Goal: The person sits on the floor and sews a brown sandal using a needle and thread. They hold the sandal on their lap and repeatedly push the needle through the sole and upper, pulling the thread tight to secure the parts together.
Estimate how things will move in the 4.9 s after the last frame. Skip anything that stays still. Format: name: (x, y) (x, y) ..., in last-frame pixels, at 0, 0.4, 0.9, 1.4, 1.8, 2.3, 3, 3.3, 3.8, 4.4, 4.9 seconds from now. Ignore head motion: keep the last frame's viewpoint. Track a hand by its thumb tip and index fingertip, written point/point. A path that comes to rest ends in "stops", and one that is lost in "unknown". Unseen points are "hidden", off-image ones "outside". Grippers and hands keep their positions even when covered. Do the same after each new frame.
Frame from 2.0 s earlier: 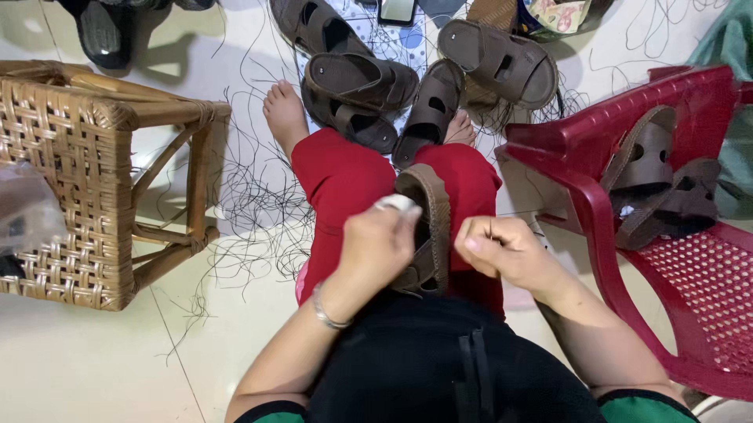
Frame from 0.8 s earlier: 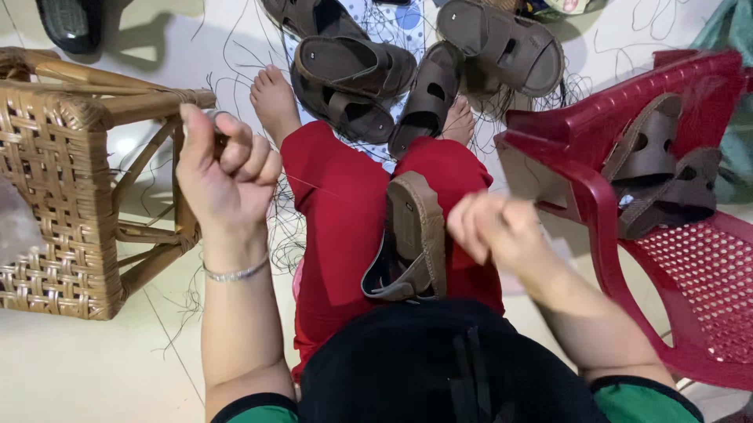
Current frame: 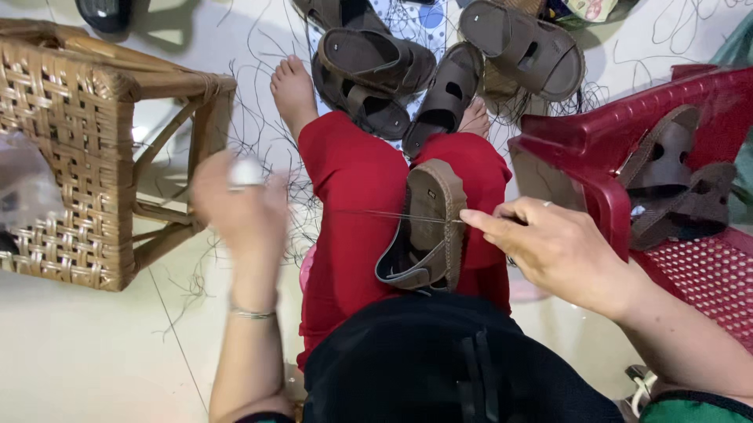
sewing awl with needle tip: (508, 220) (504, 224) (470, 213) (500, 208) hidden hidden hidden (522, 236) (572, 191) (513, 213) (477, 211)
dark sewing thread: (376, 214) (442, 215) (438, 212) (459, 219) (475, 225) (431, 246) (386, 199) (365, 178) (386, 204) (433, 216) (436, 213)
left hand: (285, 168)/(232, 154) (454, 243)/(438, 155) (439, 232)/(428, 231) (442, 224)/(436, 221) (442, 218)/(413, 228) (428, 235)/(438, 196) (277, 168)/(317, 143) (225, 96)/(262, 106) (317, 186)/(331, 184) (447, 239)/(413, 153) (456, 233)/(437, 160)
right hand: (500, 233)/(468, 216) (525, 233)/(470, 207) (470, 220)/(464, 196) (497, 224)/(474, 208) (513, 215)/(503, 236) (435, 249)/(433, 236) (475, 238)/(468, 228) (512, 177)/(505, 210) (547, 205)/(572, 113) (501, 228)/(472, 208) (484, 223)/(483, 198)

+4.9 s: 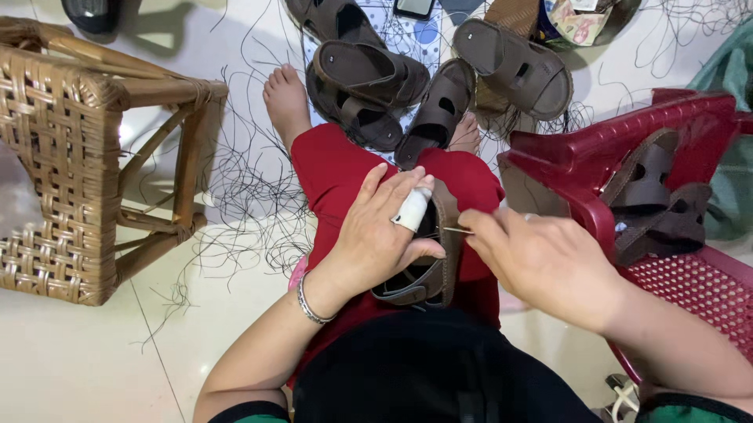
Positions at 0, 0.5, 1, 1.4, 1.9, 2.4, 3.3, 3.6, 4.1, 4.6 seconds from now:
sewing awl with needle tip: (468, 231) (463, 234) (534, 239) (540, 243) (529, 250) (539, 262) (528, 266) (522, 247) (513, 268) hidden
dark sewing thread: (428, 233) (431, 241) (471, 242) (479, 241) (485, 238) (485, 246) (482, 240) (467, 243) (466, 263) (461, 233)
left hand: (448, 254)/(429, 180) (457, 301)/(451, 294) (437, 245)/(437, 202) (442, 248)/(434, 187) (431, 242)/(428, 185) (432, 235)/(428, 194) (426, 240)/(410, 235) (431, 236)/(413, 232) (429, 218)/(404, 230) (389, 257)/(394, 236)
right hand: (475, 243)/(474, 219) (470, 242)/(463, 215) (526, 240)/(506, 223) (516, 242)/(498, 250) (499, 245)/(494, 260) (508, 251)/(499, 272) (532, 228)/(505, 236) (489, 241)/(487, 254) (476, 277)/(472, 281) (649, 136)/(640, 147)

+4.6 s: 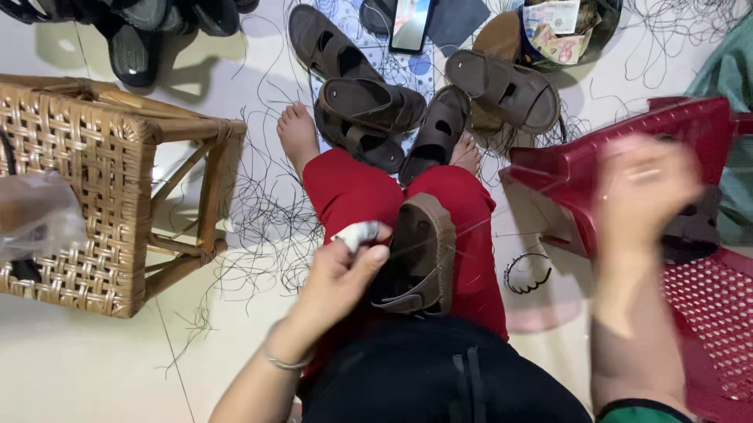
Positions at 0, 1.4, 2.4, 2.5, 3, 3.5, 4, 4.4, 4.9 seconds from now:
sewing awl with needle tip: hidden (534, 223) (433, 235) (447, 234) (441, 234) (568, 236) (502, 269) (496, 282) (522, 270)
dark sewing thread: (453, 233) (373, 232) (418, 239) (419, 239) (419, 235) (480, 236) (457, 254) (462, 267) (471, 252)
left hand: (383, 252)/(389, 236) (198, 188)/(199, 201) (440, 257)/(421, 187) (433, 253)/(412, 204) (407, 235)/(410, 219) (409, 229)/(415, 194) (400, 216)/(409, 198) (402, 199)/(407, 192) (387, 206)/(391, 190)
right hand: (626, 137)/(619, 148) (522, 235)/(509, 189) (444, 241)/(444, 222) (452, 245)/(450, 217) (453, 241)/(444, 222) (551, 251)/(531, 202) (463, 279)/(451, 252) (461, 285)/(454, 271) (485, 273)/(482, 274)

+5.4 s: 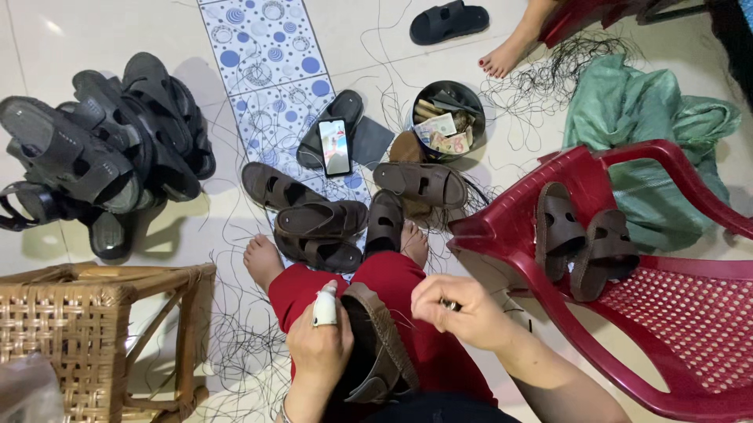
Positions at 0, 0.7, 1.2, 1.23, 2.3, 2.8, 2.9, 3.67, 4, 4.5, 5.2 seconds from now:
brown sandal: (376, 343) (376, 333) (387, 343) (386, 344) (381, 348) (381, 350) (385, 349) (382, 358) (380, 350) stops
sewing awl with needle tip: (451, 305) (435, 318) (457, 337) (455, 342) (443, 327) (441, 337) (439, 343) (447, 369) (405, 384) (419, 355) (436, 318)
dark sewing thread: (402, 317) (398, 320) (419, 339) (418, 341) (390, 342) (388, 345) (392, 342) (383, 377) (376, 371) (407, 343) (319, 326)
left hand: (335, 300)/(331, 283) (396, 366)/(376, 358) (403, 379)/(387, 372) (395, 376)/(380, 373) (360, 331)/(344, 365) (360, 340)/(350, 342) (359, 341)/(348, 347) (361, 356)/(361, 360) (368, 377)/(368, 352) (328, 373)/(346, 374) (255, 289)/(267, 301)
right hand: (420, 309)/(421, 322) (407, 332)/(401, 307) (433, 349)/(421, 318) (429, 352)/(420, 328) (419, 343)/(434, 355) (412, 338)/(421, 356) (428, 323)/(436, 341) (417, 384)/(398, 384) (384, 372)/(379, 374) (523, 235)/(527, 222) (421, 283)/(426, 310)

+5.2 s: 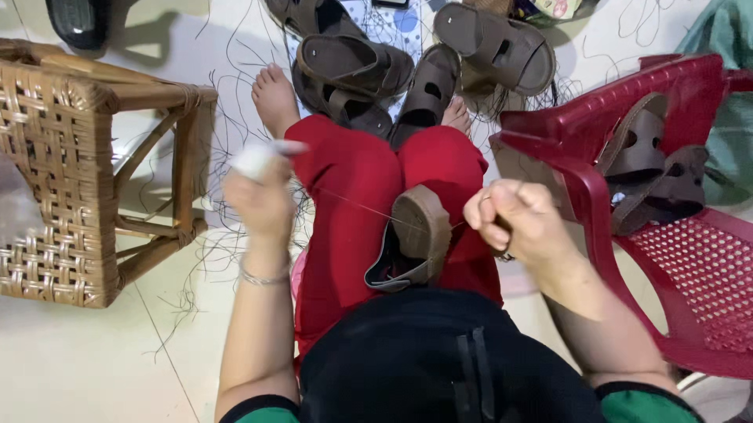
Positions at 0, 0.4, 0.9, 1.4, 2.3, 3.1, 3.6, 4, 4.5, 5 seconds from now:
brown sandal: (414, 239) (414, 239) (420, 244) (419, 240) (423, 240) (431, 247) (420, 246) stops
sewing awl with needle tip: (502, 233) (520, 219) (495, 240) (431, 236) (451, 240) (524, 262) (514, 250) (508, 241) (500, 232) (523, 230)
dark sewing thread: (359, 207) (354, 235) (416, 244) (414, 238) (424, 245) (471, 253) (455, 250) (451, 251) (355, 210) (347, 230)
left hand: (285, 141)/(296, 160) (178, 201)/(197, 226) (428, 264)/(408, 190) (433, 254)/(416, 188) (413, 238)/(416, 227) (405, 231)/(409, 220) (387, 264)/(395, 251) (366, 250)/(395, 247) (236, 151)/(272, 157) (198, 204)/(209, 219)
right hand: (498, 187)/(489, 219) (512, 233)/(503, 184) (487, 251)/(450, 234) (456, 237)/(447, 231) (454, 246)/(451, 226) (508, 246)/(519, 276) (528, 203)/(565, 197) (620, 185)/(589, 158) (505, 185)/(498, 221) (516, 247)/(490, 199)

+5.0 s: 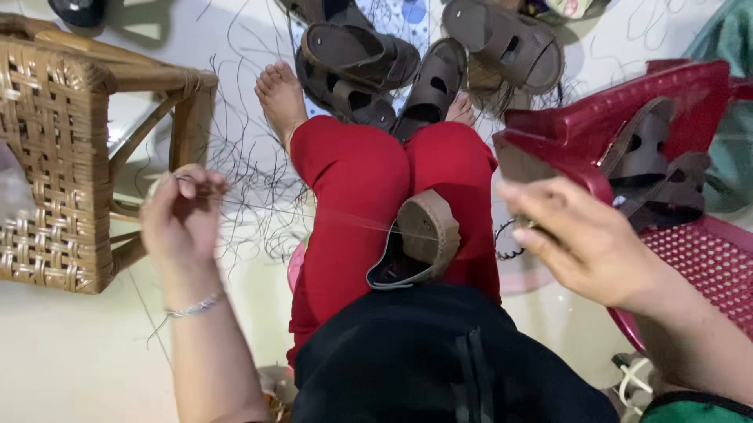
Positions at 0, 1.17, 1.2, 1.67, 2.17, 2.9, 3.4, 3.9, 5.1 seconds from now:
brown sandal: (419, 240) (427, 227) (429, 228) (442, 230) (435, 236) (421, 234) (421, 234) (421, 234) (445, 222)
sewing awl with needle tip: (529, 224) (459, 222) (456, 222) (492, 224) (519, 246) hidden hidden (505, 210) (500, 262)
dark sewing thread: (347, 219) (436, 229) (435, 229) (350, 230) (472, 238) (463, 215) (458, 195) (396, 208) (390, 266)
left hand: (193, 186)/(205, 202) (423, 229)/(413, 224) (426, 234)/(411, 234) (441, 248)/(439, 233) (431, 226)/(434, 199) (386, 243)/(376, 250) (252, 162)/(307, 131) (290, 148)/(322, 155) (354, 280)/(351, 273)
right hand: (520, 241)/(497, 192) (463, 231)/(455, 203) (465, 230)/(455, 205) (496, 241)/(475, 219) (504, 222)/(505, 253) (693, 122)/(664, 134) (480, 243)/(474, 245) (494, 162)/(489, 199) (475, 238)/(490, 211)

